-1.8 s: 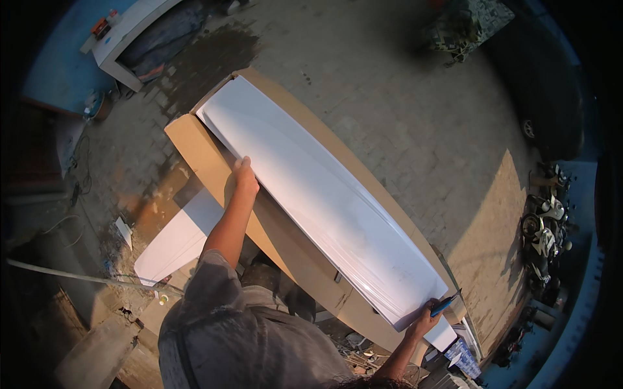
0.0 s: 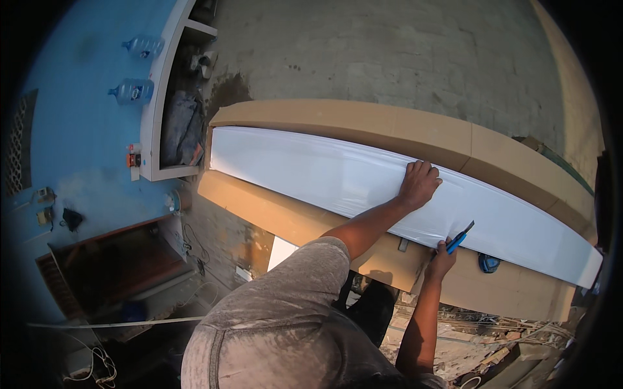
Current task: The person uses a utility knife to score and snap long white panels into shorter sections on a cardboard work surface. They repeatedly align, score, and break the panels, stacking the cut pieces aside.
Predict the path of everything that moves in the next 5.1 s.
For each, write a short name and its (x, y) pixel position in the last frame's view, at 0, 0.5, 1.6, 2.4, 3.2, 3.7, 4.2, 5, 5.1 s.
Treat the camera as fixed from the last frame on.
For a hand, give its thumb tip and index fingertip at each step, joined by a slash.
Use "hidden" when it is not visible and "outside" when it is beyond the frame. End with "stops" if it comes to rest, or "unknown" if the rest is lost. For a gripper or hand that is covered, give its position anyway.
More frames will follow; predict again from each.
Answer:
blue utility knife: (458, 239) (452, 230) (462, 200) (456, 206) (450, 271) (484, 239) (520, 269) (507, 199) (483, 182)
short white panel: (326, 175) (358, 171) (368, 173) (355, 171) (340, 178) (360, 160) (377, 189) (166, 152) (154, 152)
long white panel: (521, 233) (521, 233) (521, 233) (521, 233) (521, 233) (542, 230) (547, 238) (560, 298) (447, 277)
left hand: (438, 181)/(436, 176) (434, 168)/(431, 161) (441, 175)/(438, 160) (444, 177)/(441, 162) (427, 176)/(426, 157) (349, 179)/(357, 183) (348, 191)/(359, 185) (290, 252)/(283, 220) (272, 281)/(278, 254)
right hand: (442, 240)/(446, 235) (441, 231)/(444, 229) (456, 214)/(469, 199) (452, 226)/(459, 207) (447, 279)/(455, 271) (478, 231)/(474, 229) (519, 269)/(517, 253) (502, 205)/(506, 206) (481, 201)/(485, 201)

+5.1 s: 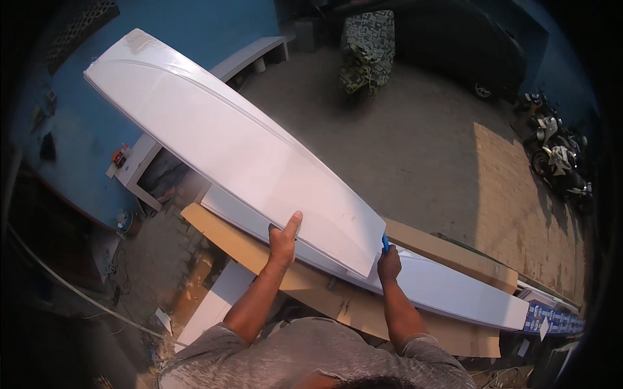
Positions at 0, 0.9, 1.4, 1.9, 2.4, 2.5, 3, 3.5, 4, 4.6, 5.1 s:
blue utility knife: (386, 242) (309, 206) (201, 267) (188, 272) (206, 272) (228, 273) (448, 316) (490, 339) (503, 326) (546, 200) (470, 180)
short white panel: (238, 156) (214, 267) (182, 311) (185, 311) (195, 301) (199, 289) (359, 244) (448, 284) (427, 258) (382, 194) (308, 228)
long white panel: (458, 295) (458, 295) (458, 295) (458, 295) (458, 295) (458, 295) (458, 295) (405, 281) (375, 249) (284, 220) (344, 247)
short white panel section: hidden hidden hidden (203, 288) (223, 286) stops
left hand: (298, 217)/(299, 214) (213, 275)/(223, 266) (191, 325)/(196, 316) (196, 328)/(204, 323) (180, 321)/(187, 319) (179, 307)/(186, 305) (305, 228)/(317, 231) (349, 271)/(353, 276) (268, 237)/(271, 243) (255, 232)/(256, 239) (240, 230)/(241, 237)
right hand: (385, 253)/(387, 253) (295, 225)/(306, 211) (199, 278)/(204, 266) (191, 279)/(192, 275) (207, 283)/(210, 277) (226, 283)/(233, 277) (421, 317)/(429, 315) (473, 334)/(475, 336) (480, 326)/(485, 323) (509, 241)/(506, 238) (446, 220)/(445, 219)

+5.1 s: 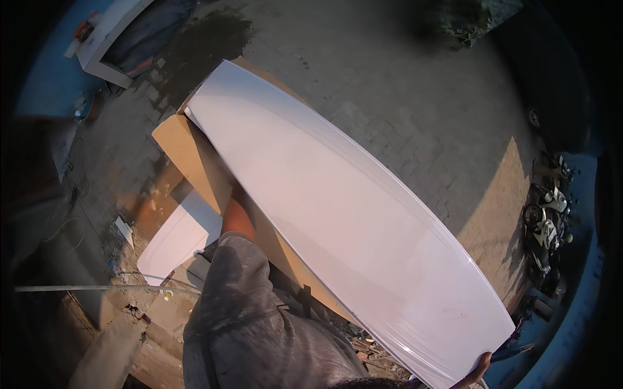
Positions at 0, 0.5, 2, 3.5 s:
blue utility knife: (508, 354) (435, 287) (364, 277) (363, 278)
short white panel: (346, 219) (306, 192) (333, 214) (341, 219)
long white panel: (373, 254) (407, 284) stops
left hand: (235, 159)/(234, 167) (226, 161)/(224, 168) (385, 249)/(390, 240) (387, 246)/(390, 240)
right hand: (478, 361)/(478, 344) (420, 285)/(417, 280) (357, 277)/(355, 276) (357, 277)/(353, 277)

